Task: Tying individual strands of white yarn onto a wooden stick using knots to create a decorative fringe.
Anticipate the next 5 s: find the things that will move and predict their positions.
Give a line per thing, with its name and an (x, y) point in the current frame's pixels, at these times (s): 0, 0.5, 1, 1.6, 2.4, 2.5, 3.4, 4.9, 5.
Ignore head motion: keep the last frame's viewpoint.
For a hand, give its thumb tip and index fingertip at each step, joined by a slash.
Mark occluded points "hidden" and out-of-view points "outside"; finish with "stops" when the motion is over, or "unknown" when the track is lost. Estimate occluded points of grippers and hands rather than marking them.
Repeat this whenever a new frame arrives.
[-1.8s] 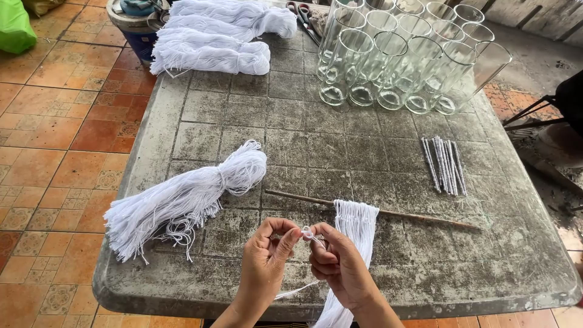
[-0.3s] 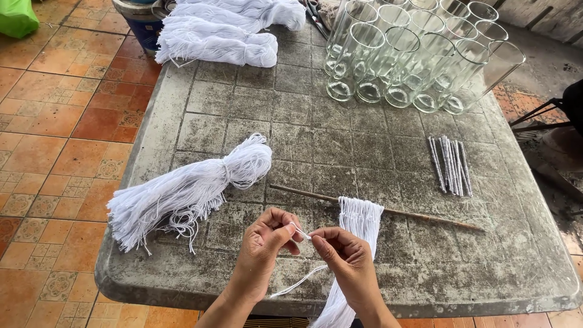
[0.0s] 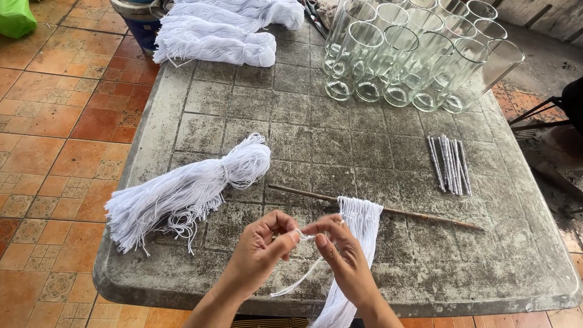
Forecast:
thin bunch of white yarn strands: (307, 239) (294, 238) (276, 249) (244, 197) (252, 203) (257, 202) (328, 226) (276, 235) (276, 237)
left hand: (295, 237)/(294, 240) (297, 237)/(284, 226) (234, 184)/(237, 179) (255, 192)/(250, 173) (225, 173)/(231, 161) (228, 174)/(232, 160) (318, 237)/(330, 214) (261, 248)/(267, 230) (266, 247)/(265, 236)
right hand: (322, 241)/(305, 236) (297, 241)/(290, 237) (274, 201)/(266, 204) (255, 172)/(240, 170) (254, 180)/(262, 179) (261, 185)/(268, 184) (342, 215)/(341, 209) (280, 241)/(289, 239) (281, 241)/(291, 239)

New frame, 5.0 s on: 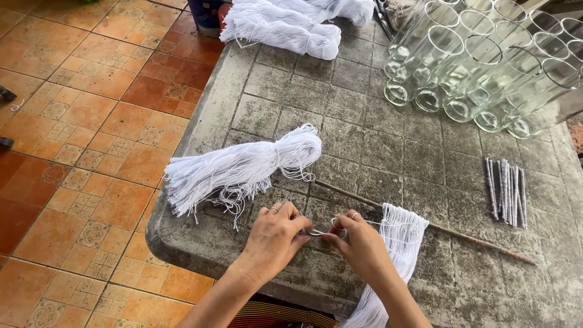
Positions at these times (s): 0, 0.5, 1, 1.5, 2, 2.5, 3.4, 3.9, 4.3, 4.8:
thin bunch of white yarn strands: (318, 233) (322, 235) (319, 240) (313, 234) (316, 236) (403, 232) (374, 252) (360, 230) (350, 251) (372, 237)
left hand: (306, 241)/(308, 230) (304, 244)/(307, 230) (296, 247)/(294, 240) (271, 219)/(269, 217) (282, 218)/(281, 216) (389, 247)/(398, 254) (353, 208)/(356, 200) (354, 255)/(364, 257) (358, 241)/(365, 236) (380, 250)/(367, 237)
right hand: (322, 238)/(331, 238) (335, 242)/(342, 242) (337, 245)/(344, 245) (338, 244)/(345, 246) (333, 246)/(332, 227) (422, 224)/(431, 226) (477, 232)/(487, 216) (359, 222)/(359, 216) (368, 246)/(371, 245) (377, 233)/(375, 227)

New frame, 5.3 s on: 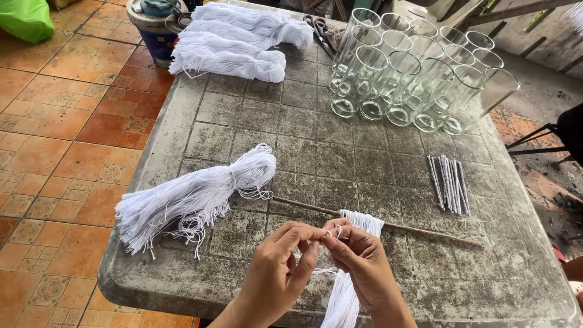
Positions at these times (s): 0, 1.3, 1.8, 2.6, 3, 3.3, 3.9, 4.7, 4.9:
thin bunch of white yarn strands: (328, 239) (312, 257) (321, 246) (319, 246) (315, 240) (313, 243) stops
left hand: (317, 245)/(325, 241) (292, 229)/(287, 224) (316, 243)/(314, 239) (312, 249)/(309, 255) (307, 248)/(309, 250) (303, 248)/(305, 249) (310, 252)/(306, 248) (303, 248)/(303, 248) (307, 247)/(308, 245)
right hand: (328, 241)/(327, 246) (328, 243)/(319, 244) (313, 247)/(313, 240) (335, 226)/(329, 227) (315, 247)/(327, 206) (315, 245)/(332, 204) (312, 247)/(328, 208) (318, 246)/(340, 206) (308, 257)/(328, 212)

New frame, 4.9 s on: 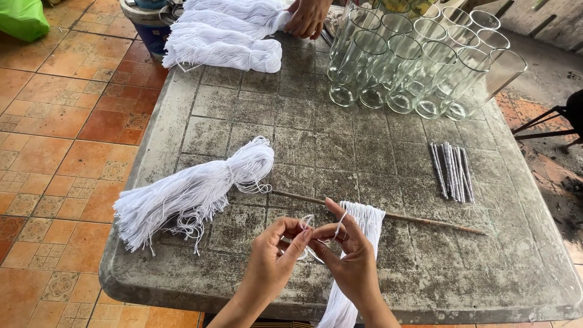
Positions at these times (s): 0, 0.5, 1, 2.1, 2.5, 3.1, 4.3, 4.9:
thin bunch of white yarn strands: (313, 237) (316, 233) (312, 237) (315, 224) (315, 222) (292, 227) (313, 245) (293, 235)
left hand: (309, 239)/(311, 236) (313, 246)/(314, 243) (309, 235)/(312, 238) (287, 248)/(288, 261) (223, 192)/(224, 203) (238, 176)/(244, 169) (305, 228)/(338, 223) (270, 243)/(278, 246)
right hand: (310, 248)/(330, 203) (321, 225)/(318, 226) (318, 228)/(305, 223) (374, 188)/(340, 177) (322, 193)/(317, 194) (262, 181)/(269, 186) (317, 224)/(312, 214) (284, 244)/(283, 227)

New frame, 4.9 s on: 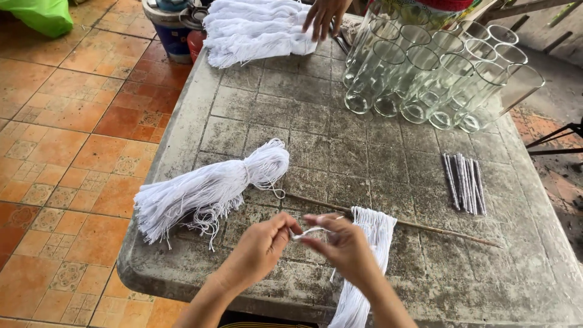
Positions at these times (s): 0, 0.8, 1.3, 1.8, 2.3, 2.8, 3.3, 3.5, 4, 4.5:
thin bunch of white yarn strands: (312, 232) (318, 231) (326, 232) (327, 236) (329, 233) (328, 234) (352, 223) (351, 225) (340, 235) (323, 240)
left hand: (290, 238)/(298, 241) (310, 238)/(314, 235) (315, 240)/(318, 237) (320, 239)/(320, 240) (321, 237)/(323, 232) (322, 227)/(322, 236) (276, 231)/(285, 234) (263, 226)/(268, 220) (325, 231)/(320, 231) (316, 271)/(318, 277)
right hand: (304, 240)/(303, 224) (310, 244)/(315, 237) (312, 250)/(317, 246) (332, 242)/(325, 239) (325, 239)/(323, 240) (323, 240)/(320, 241) (429, 214)/(426, 213) (425, 221)/(423, 220) (414, 218)/(380, 210) (312, 235)/(311, 232)

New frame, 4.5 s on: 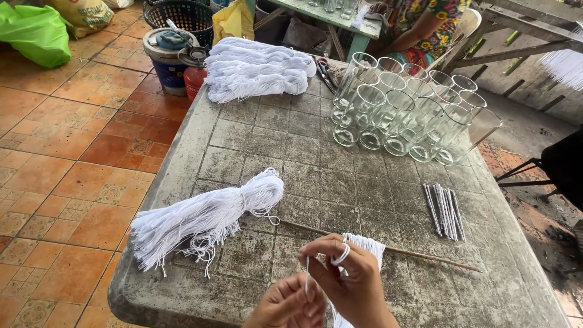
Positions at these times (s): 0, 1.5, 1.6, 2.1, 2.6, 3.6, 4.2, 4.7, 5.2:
thin bunch of white yarn strands: (314, 264) (325, 277) (324, 278) (320, 280) (316, 281) (318, 279) (325, 269) (319, 266) (307, 268)
left hand: (307, 295)/(309, 301) (320, 267)/(326, 261) (322, 265)/(322, 262) (312, 258)/(309, 255) (312, 256)/(305, 249) (301, 263)/(304, 252) (320, 274)/(315, 269) (312, 272)/(309, 267) (303, 274)/(303, 287)
right hand: (305, 259)/(304, 255) (330, 262)/(330, 262) (331, 263)/(325, 264) (333, 259)/(326, 271) (319, 271)/(317, 272) (322, 269)/(323, 273) (353, 244)/(326, 225) (349, 241)/(326, 219) (329, 248)/(310, 234)

